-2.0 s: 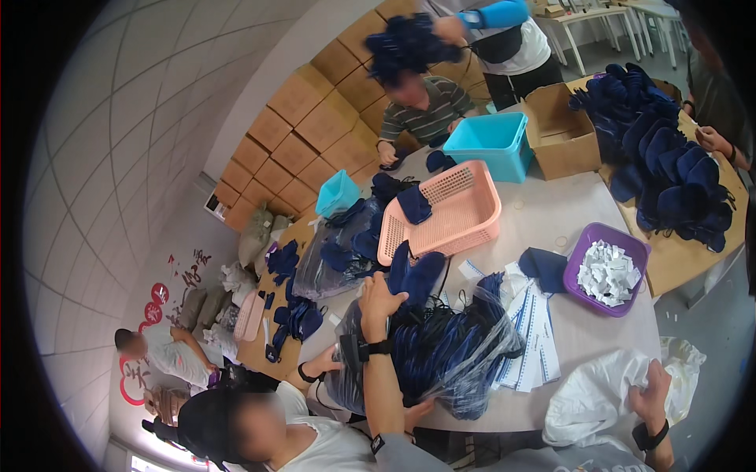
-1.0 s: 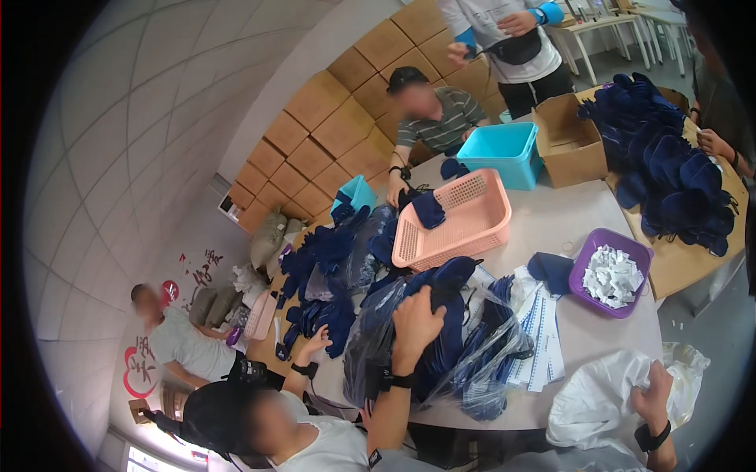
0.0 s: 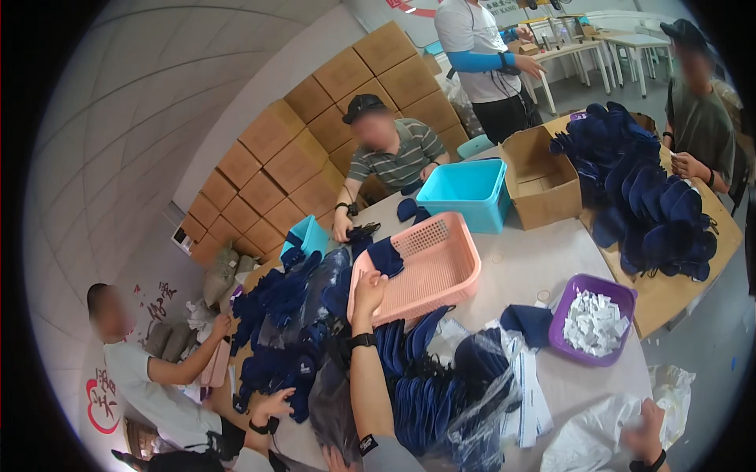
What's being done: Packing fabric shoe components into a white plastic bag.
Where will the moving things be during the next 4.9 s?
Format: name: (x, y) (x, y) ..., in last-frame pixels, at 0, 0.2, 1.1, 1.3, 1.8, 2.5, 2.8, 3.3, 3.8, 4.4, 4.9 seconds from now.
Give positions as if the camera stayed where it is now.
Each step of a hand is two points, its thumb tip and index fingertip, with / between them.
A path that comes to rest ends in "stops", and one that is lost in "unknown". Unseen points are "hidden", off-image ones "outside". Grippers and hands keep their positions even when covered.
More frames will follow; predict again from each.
white woven plastic sack: (594, 441) (597, 444) (609, 422) (624, 426) (626, 414) (616, 443) (603, 463) (606, 447) (625, 451) (612, 448) (629, 458)
pink perforated basket: (416, 269) (413, 271) (417, 295) (437, 288) (419, 294) (414, 249) (422, 266) stops
left hand: (386, 283)/(378, 276) (391, 289)/(386, 282) (302, 357)/(292, 340) (297, 362)/(286, 345) (274, 343)/(262, 329) (361, 239)/(359, 230) (378, 377)/(379, 371) outside outside (318, 468)/(316, 456) (331, 399)/(328, 385)
right hand: (631, 432)/(642, 418) (624, 444)/(646, 413) (434, 318)/(430, 296) (428, 290)/(424, 277) (406, 291)/(400, 281) (635, 454)/(654, 429) (630, 439)/(654, 413) (639, 428)/(652, 401) outside (655, 426)/(665, 413) unknown

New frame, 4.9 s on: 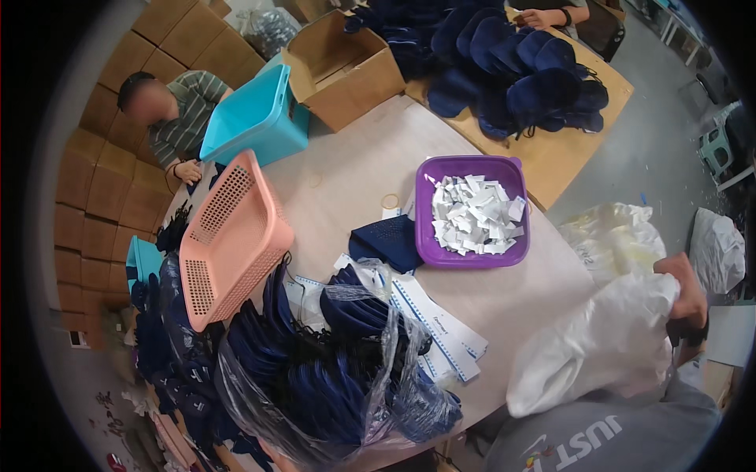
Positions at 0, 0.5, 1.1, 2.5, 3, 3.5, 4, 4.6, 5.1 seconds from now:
white woven plastic sack: (591, 342) (572, 331) (601, 311) (622, 291) (594, 297) (583, 288) (571, 280) (624, 235) (615, 259)
clear bag of navy fabric pieces: (331, 372) (335, 344) (336, 334) stops
left hand: (260, 426)/(247, 415) (266, 405)/(248, 392) (549, 402)/(549, 389) (605, 308)/(608, 301) (566, 281)/(561, 277) (552, 267)/(537, 242) (554, 257)/(539, 230) (552, 246)/(531, 221) (551, 253)/(533, 227)
right hand: (659, 307)/(666, 283) (612, 260)/(617, 246) (621, 252)/(636, 227) (609, 205)/(620, 202) (538, 241)/(527, 228) (549, 231)/(540, 197) (590, 260)/(584, 265) (686, 160)/(687, 155) (591, 324)/(601, 277)

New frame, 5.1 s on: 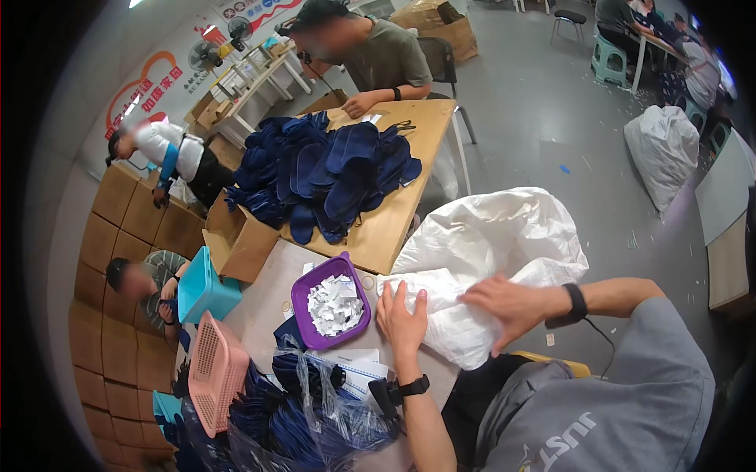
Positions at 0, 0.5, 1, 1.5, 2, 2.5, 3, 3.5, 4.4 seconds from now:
white woven plastic sack: (490, 265) (467, 245) (462, 261) (460, 246) (468, 250) (465, 248) (462, 259) (469, 256) (484, 262)
left hand: (425, 295)/(404, 283) (417, 281)/(402, 276) (427, 287)/(400, 277) (423, 289)/(405, 278) (413, 284)/(392, 276) (411, 290)/(403, 282) (403, 290)/(390, 282) (406, 289)/(398, 280) (494, 321)/(494, 317)
right hand: (489, 334)/(469, 292) (474, 259)/(468, 246) (502, 218)/(524, 204) (496, 177)/(490, 175) (519, 205)/(522, 185) (445, 281)/(445, 277) (400, 207)/(411, 214) (405, 219)/(413, 227) (531, 229)/(539, 225)

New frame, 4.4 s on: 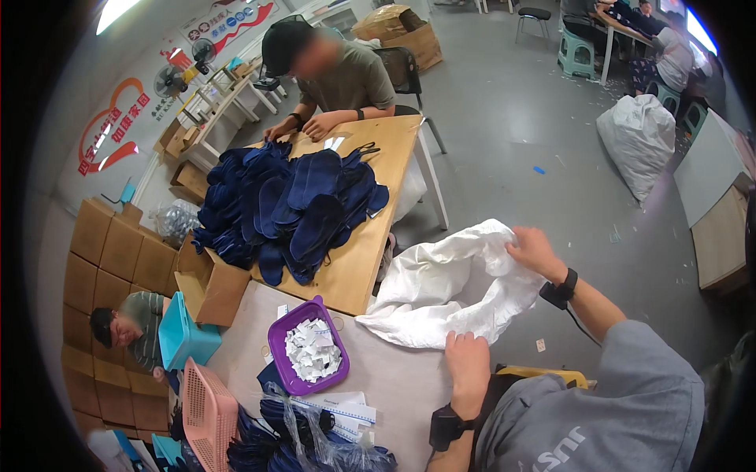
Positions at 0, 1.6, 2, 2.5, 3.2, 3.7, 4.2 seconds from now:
white woven plastic sack: (461, 289) (513, 277) (503, 326) (487, 314) (487, 307) (495, 308) (459, 306)
left hand: (478, 350)/(477, 346) (497, 364)/(508, 350) (475, 395)/(483, 386) (465, 387)/(462, 389) (419, 368)/(408, 362) (401, 331)/(405, 320) (371, 326)/(386, 303)
right hand: (508, 248)/(515, 242) (592, 253)/(591, 234) (511, 277)/(501, 252) (485, 201)/(487, 193) (462, 212)/(464, 193) (472, 222)/(467, 191) (490, 339)/(476, 286)

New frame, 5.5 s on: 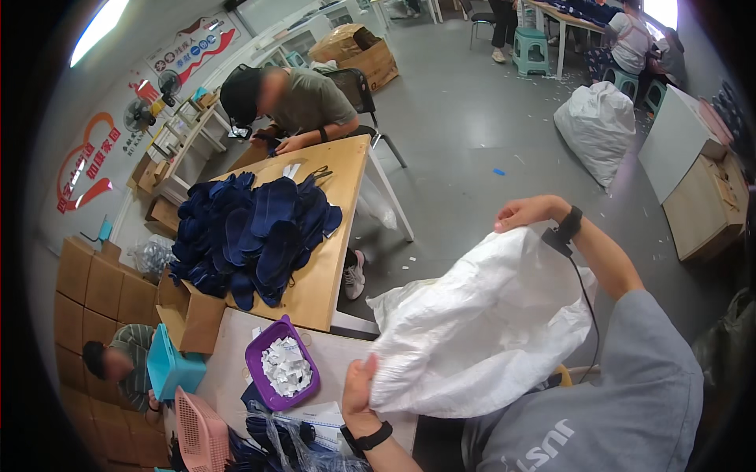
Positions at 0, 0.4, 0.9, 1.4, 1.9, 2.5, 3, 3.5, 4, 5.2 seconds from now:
white woven plastic sack: (484, 330) (453, 339) (455, 332) (420, 327) (422, 322) (425, 329) (427, 329) (424, 338) (423, 344) (421, 330)
purple basket of white labels: (282, 365) (282, 365) (282, 365) (282, 365) (282, 365) (282, 365) (282, 365) (282, 365) (281, 360) (290, 340)
left hand: (367, 355)/(384, 355) (322, 348)/(358, 329) (346, 347)/(364, 343) (371, 350)/(355, 345) (384, 342)/(354, 328) (394, 359)/(365, 342) (399, 368)/(371, 352) (395, 371)/(367, 354) (385, 357)/(361, 345) (353, 348)/(325, 337)
right hand: (498, 233)/(498, 229) (521, 286)/(512, 270) (459, 299)/(454, 259) (368, 256)/(384, 253) (337, 234)/(341, 228) (247, 223)/(251, 214) (174, 216)/(182, 204) (274, 308)/(282, 280) (291, 316)/(296, 317) (345, 348)/(339, 338)

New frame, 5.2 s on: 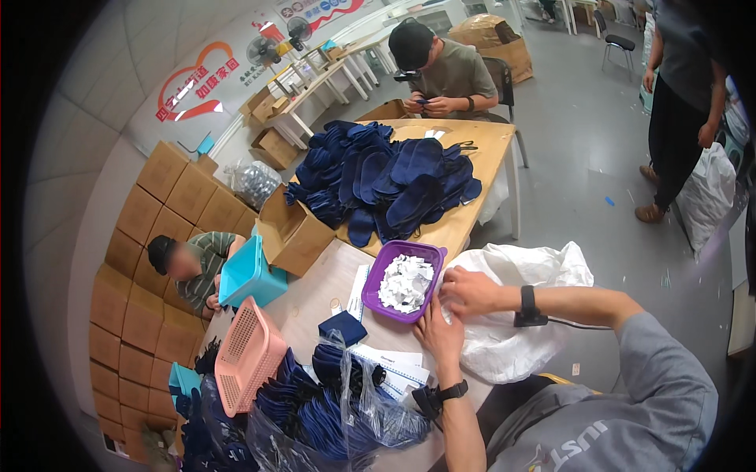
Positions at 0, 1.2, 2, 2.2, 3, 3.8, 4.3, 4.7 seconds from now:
white woven plastic sack: (520, 313) (516, 314) (516, 308) (513, 311) (519, 309) (544, 263) (525, 310) (526, 324)
purple basket of white labels: (403, 282) (415, 282) (419, 281) (419, 281) (385, 276) (372, 278) stops
left hand: (454, 309)/(432, 291) (434, 322)/(425, 316) (506, 336)/(499, 322) (509, 347)/(503, 333) (419, 311)/(397, 300) (515, 344)/(499, 316) (521, 348)/(514, 324) (499, 339)/(472, 323)
right hand: (450, 306)/(445, 295) (457, 306)/(452, 278) (547, 262)/(557, 252) (566, 256)/(585, 250) (563, 256)/(559, 253) (632, 195)/(626, 175) (581, 280)/(595, 267) (545, 289)/(554, 269)

